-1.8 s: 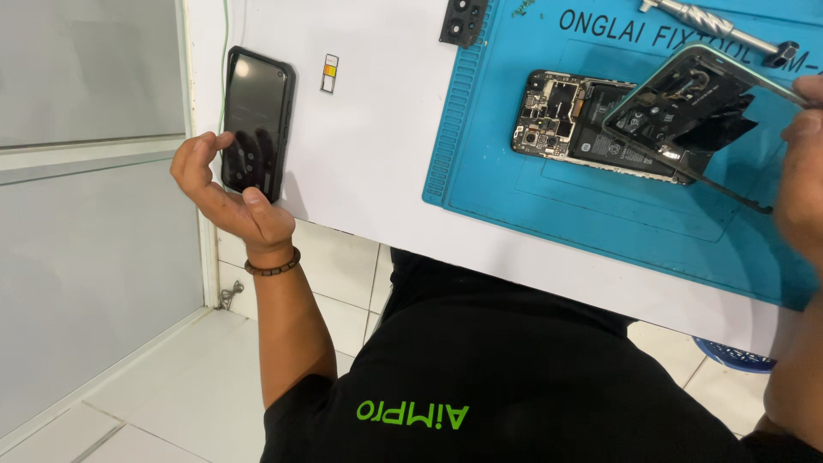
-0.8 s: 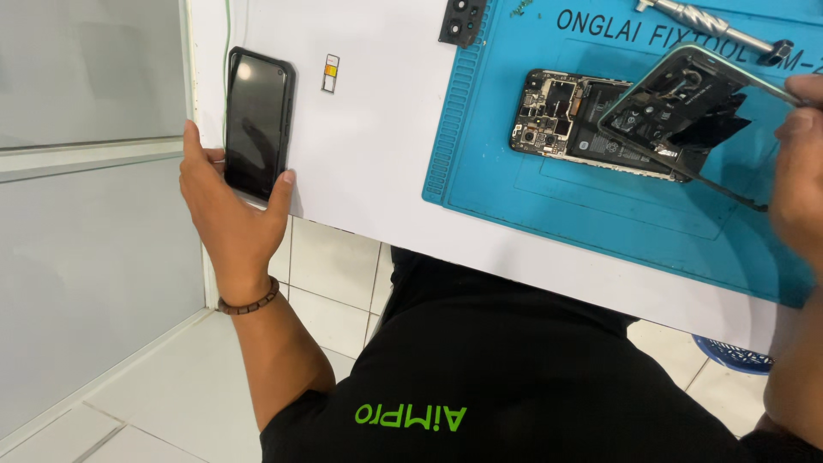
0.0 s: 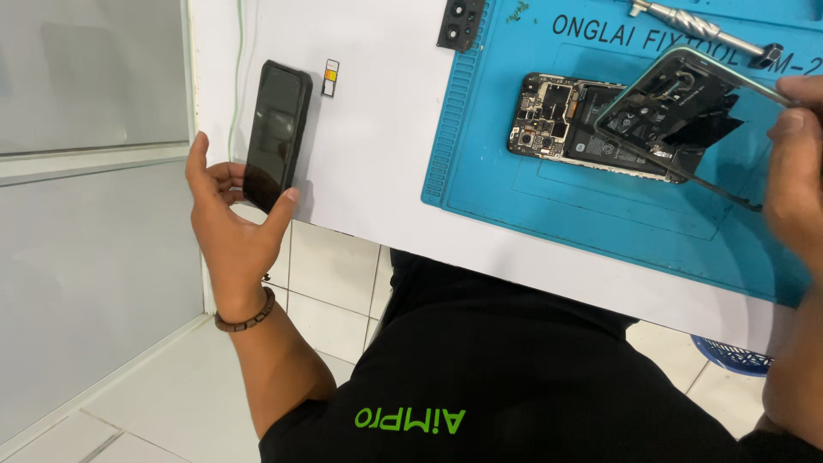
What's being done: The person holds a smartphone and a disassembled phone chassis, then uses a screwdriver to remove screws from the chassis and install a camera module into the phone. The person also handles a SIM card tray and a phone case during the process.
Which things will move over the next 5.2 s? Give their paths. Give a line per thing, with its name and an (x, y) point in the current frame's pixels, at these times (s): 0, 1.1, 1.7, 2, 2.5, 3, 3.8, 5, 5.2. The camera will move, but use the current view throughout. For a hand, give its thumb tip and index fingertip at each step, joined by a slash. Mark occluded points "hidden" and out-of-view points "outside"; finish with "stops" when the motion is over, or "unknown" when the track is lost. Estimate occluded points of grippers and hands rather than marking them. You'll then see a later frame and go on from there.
smartphone in black rugged case: (278, 135) (246, 114) (242, 112) (252, 114) (266, 122) (268, 112) (263, 101) stops
green-edged phone midframe: (693, 127) (689, 128) (690, 129) (689, 128) (687, 128) (696, 121) (681, 105) (642, 117) (637, 114)
left hand: (291, 195)/(204, 137) (273, 170)/(184, 127) (260, 167)/(183, 131) (267, 163)/(200, 139) (231, 180)/(226, 157) (273, 161)/(251, 144) (497, 168)/(488, 100) (538, 145)/(562, 7) (535, 142)/(552, 16)
right hand: (783, 123)/(781, 86) (780, 123)/(778, 85) (780, 122)/(776, 87) (780, 122)/(775, 87) (777, 123)/(774, 87) (785, 114)/(791, 77) (673, 187)/(782, 72) (639, 175)/(717, 71) (632, 172)/(710, 70)

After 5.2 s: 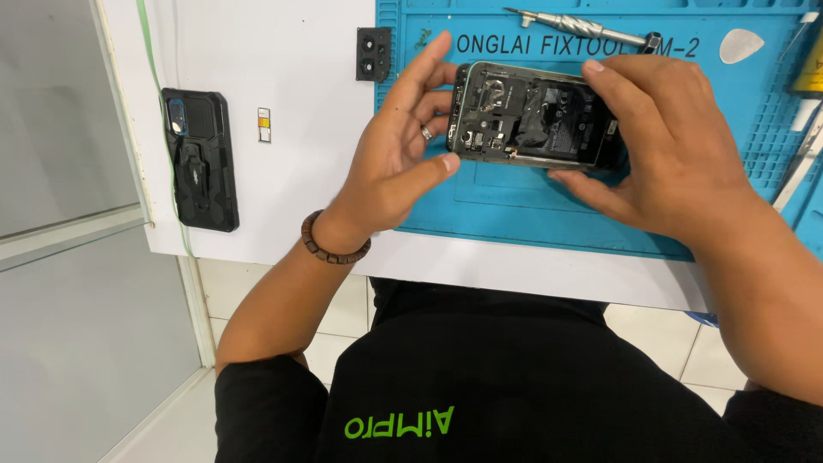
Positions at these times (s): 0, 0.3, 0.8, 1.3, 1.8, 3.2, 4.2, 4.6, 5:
green-edged phone midframe: (543, 116) (534, 118) (531, 115) (528, 115) (531, 115) (542, 119) (543, 130) (541, 137) (550, 127)
opened phone body with battery: (536, 120) (539, 122) (537, 125) (531, 133) (536, 142) (533, 143) (544, 148) (545, 153) (555, 141)
left hand: (454, 158)/(441, 42) (464, 148)/(461, 54) (487, 155)/(470, 58) (493, 143)/(472, 50) (494, 151)/(470, 57) (484, 150)/(450, 66) (433, 101)/(464, 91) (427, 104)/(461, 108) (434, 98)/(473, 92)
right hand: (554, 168)/(592, 68) (548, 165)/(576, 75) (550, 160)/(578, 72) (547, 154)/(573, 75) (555, 160)/(596, 84) (669, 99)/(644, 120) (661, 109)/(650, 123) (650, 115)/(650, 129) (667, 101)/(660, 119)

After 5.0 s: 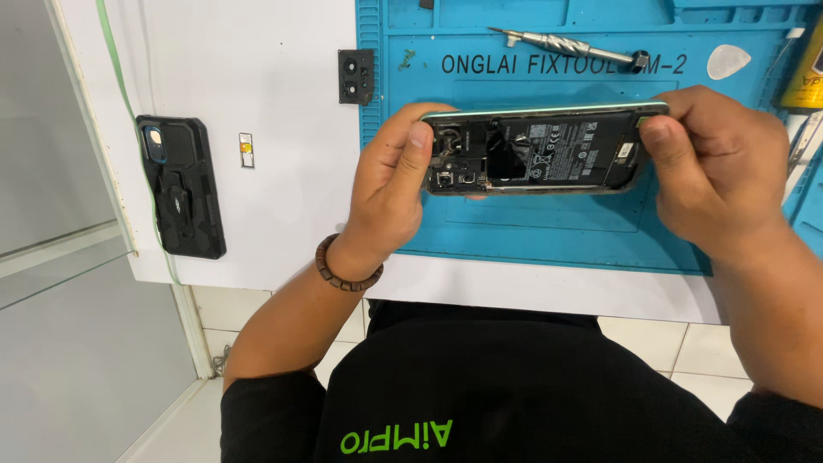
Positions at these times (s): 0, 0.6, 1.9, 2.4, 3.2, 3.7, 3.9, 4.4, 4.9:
smartphone in black rugged case: (181, 186) (181, 186) (176, 182) (139, 194) (175, 198) stops
green-edged phone midframe: (540, 149) (566, 136) (582, 92) (584, 86) (594, 76) (597, 68) (588, 77) (580, 88) (582, 81)
opened phone body with battery: (544, 150) (570, 137) (586, 93) (588, 87) (598, 76) (601, 68) (592, 78) (584, 88) (585, 82)
left hand: (420, 129)/(460, 118) (453, 171)/(462, 95) (211, 204)/(145, 186) (100, 226)/(127, 220) (153, 250)/(101, 225) (183, 296)/(142, 269) (183, 292)/(133, 262) (168, 294)/(130, 264) (169, 263)/(120, 237)
right hand: (657, 118)/(650, 134) (708, 92)/(682, 122) (683, 98)/(668, 74) (689, 95)/(675, 72) (695, 95)/(644, 154) (704, 96)/(654, 151) (686, 93)/(636, 146) (671, 92)/(631, 103) (677, 90)/(627, 140)

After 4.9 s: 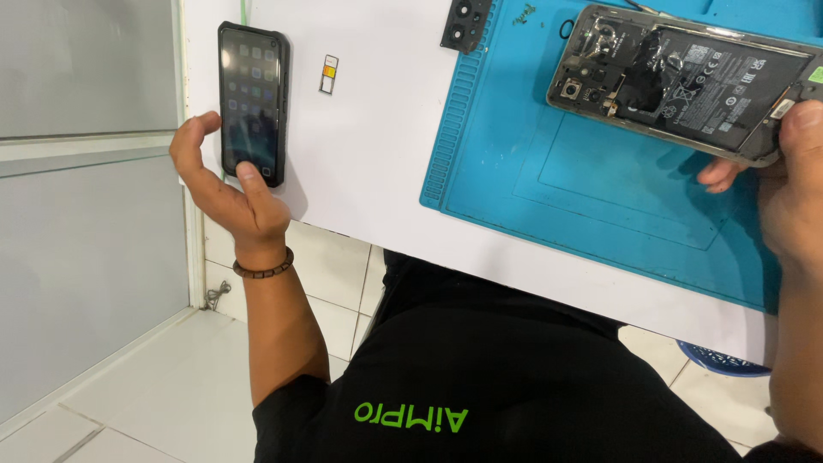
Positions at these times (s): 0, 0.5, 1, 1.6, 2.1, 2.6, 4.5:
left hand: (238, 164)/(200, 125) (251, 154)/(201, 105) (258, 156)/(187, 103) (281, 154)/(185, 120) (280, 154)/(196, 124) (281, 155)/(208, 125) (263, 205)/(212, 198)
right hand: (795, 111)/(715, 157) (793, 111)/(714, 153) (796, 110)/(717, 153) (790, 111)/(718, 157) (787, 111)/(715, 152) (785, 112)/(714, 157) (753, 156)/(726, 179)

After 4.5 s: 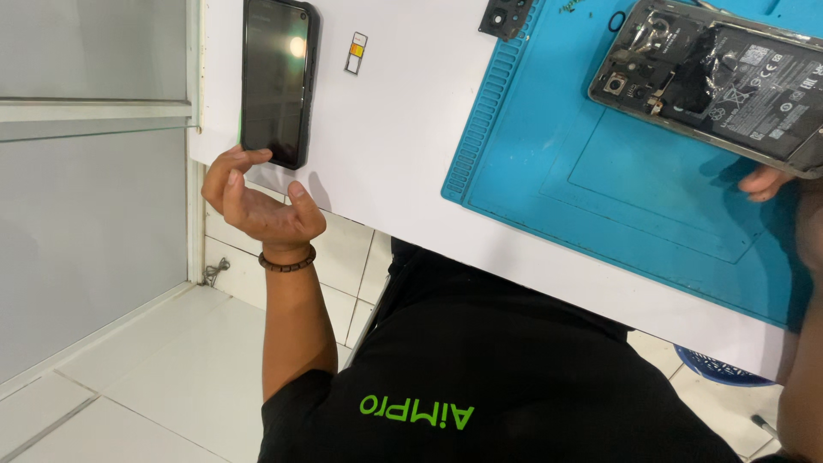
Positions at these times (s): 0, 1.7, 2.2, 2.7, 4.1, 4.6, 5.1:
left hand: (286, 185)/(238, 174) (285, 163)/(213, 137) (291, 165)/(225, 134) (292, 172)/(232, 145) (311, 173)/(248, 140) (309, 171)/(247, 135) (324, 153)/(257, 101)
right hand: (782, 167)/(750, 189) (802, 162)/(752, 186) (812, 157)/(750, 187) (806, 160)/(752, 189) (782, 162)/(756, 186) (796, 158)/(757, 188) (806, 154)/(753, 187)

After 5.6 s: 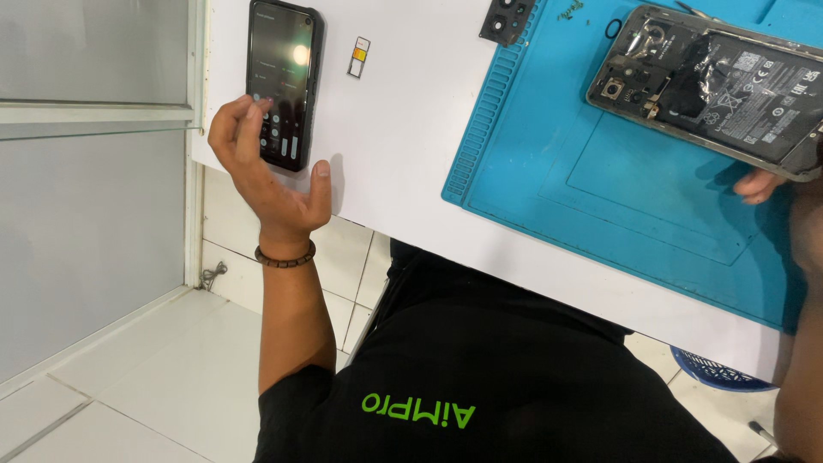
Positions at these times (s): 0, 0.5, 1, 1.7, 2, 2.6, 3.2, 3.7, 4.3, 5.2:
smartphone in black rugged case: (284, 85) (284, 85) (284, 85) (284, 85) (284, 85) (284, 85) (283, 85) (311, 98) (308, 89) (296, 82)
left hand: (317, 159)/(260, 109) (320, 156)/(265, 106) (314, 153)/(268, 104) (292, 154)/(249, 117) (285, 161)/(239, 129) (290, 155)/(234, 119) (309, 155)/(219, 114) (301, 171)/(214, 120) (314, 166)/(229, 131) (307, 157)/(228, 126)
right hand: (808, 166)/(747, 192) (801, 160)/(745, 191) outside/(766, 150) outside/(746, 175) outside/(743, 178) outside/(743, 178) outside/(743, 175) outside/(748, 164) outside/(744, 163) (822, 132)/(743, 181)

